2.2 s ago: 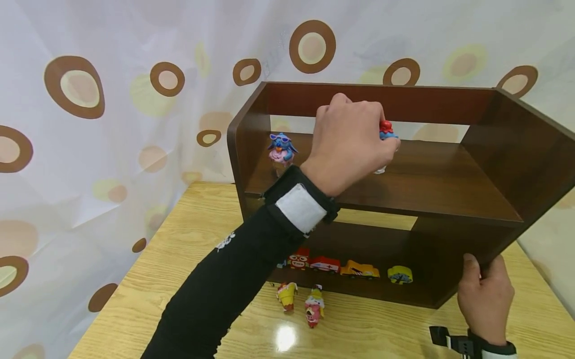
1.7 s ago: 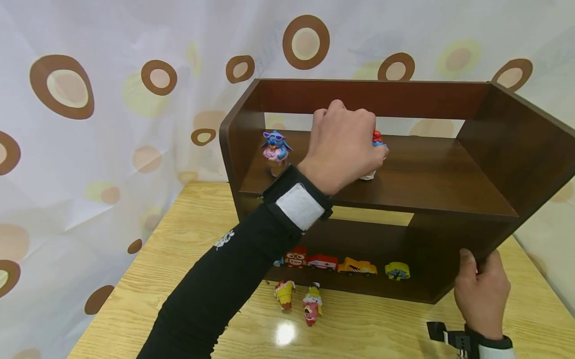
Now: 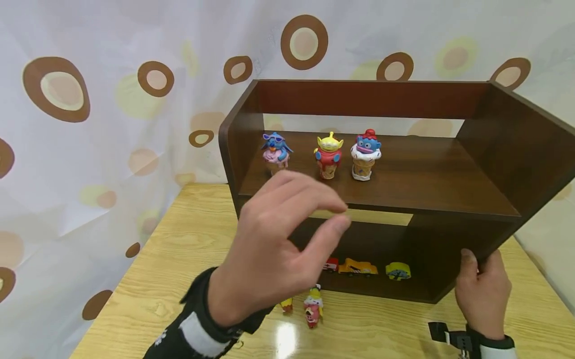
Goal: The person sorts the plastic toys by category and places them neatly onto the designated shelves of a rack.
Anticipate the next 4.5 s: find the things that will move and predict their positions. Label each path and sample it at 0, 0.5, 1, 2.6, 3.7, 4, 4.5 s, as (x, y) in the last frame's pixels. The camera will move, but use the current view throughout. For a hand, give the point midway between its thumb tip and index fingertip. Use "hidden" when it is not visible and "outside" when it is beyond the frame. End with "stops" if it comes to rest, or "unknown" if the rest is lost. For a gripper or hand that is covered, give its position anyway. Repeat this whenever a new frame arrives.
left hand: (337, 220) (214, 236) (239, 230) (265, 239) (250, 258) stops

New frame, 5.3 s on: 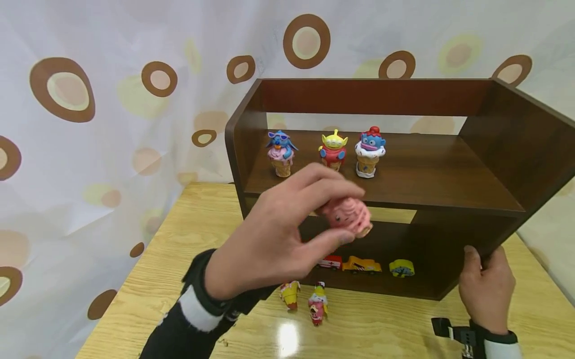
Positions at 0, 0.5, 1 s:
pink pig ice cream cone figure: (349, 215) (430, 128) (424, 146)
left hand: (362, 215) (439, 134) (419, 145)

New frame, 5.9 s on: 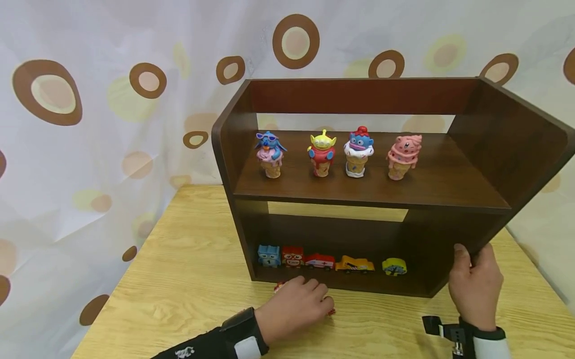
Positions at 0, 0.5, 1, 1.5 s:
pink bear sundae figure with strawberry hat: (331, 310) (391, 252) (478, 154) (466, 144)
left hand: (331, 303) (402, 252) (487, 154) (461, 139)

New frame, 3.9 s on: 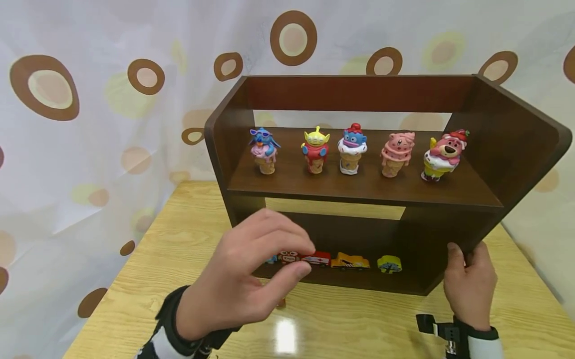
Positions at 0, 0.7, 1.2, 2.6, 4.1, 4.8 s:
pink and white figure in yellow cone: hidden (280, 291) (281, 292) (361, 281) (513, 140) (470, 179)
left hand: (318, 255) (281, 278) (286, 282) (372, 272) (503, 146) (493, 158)

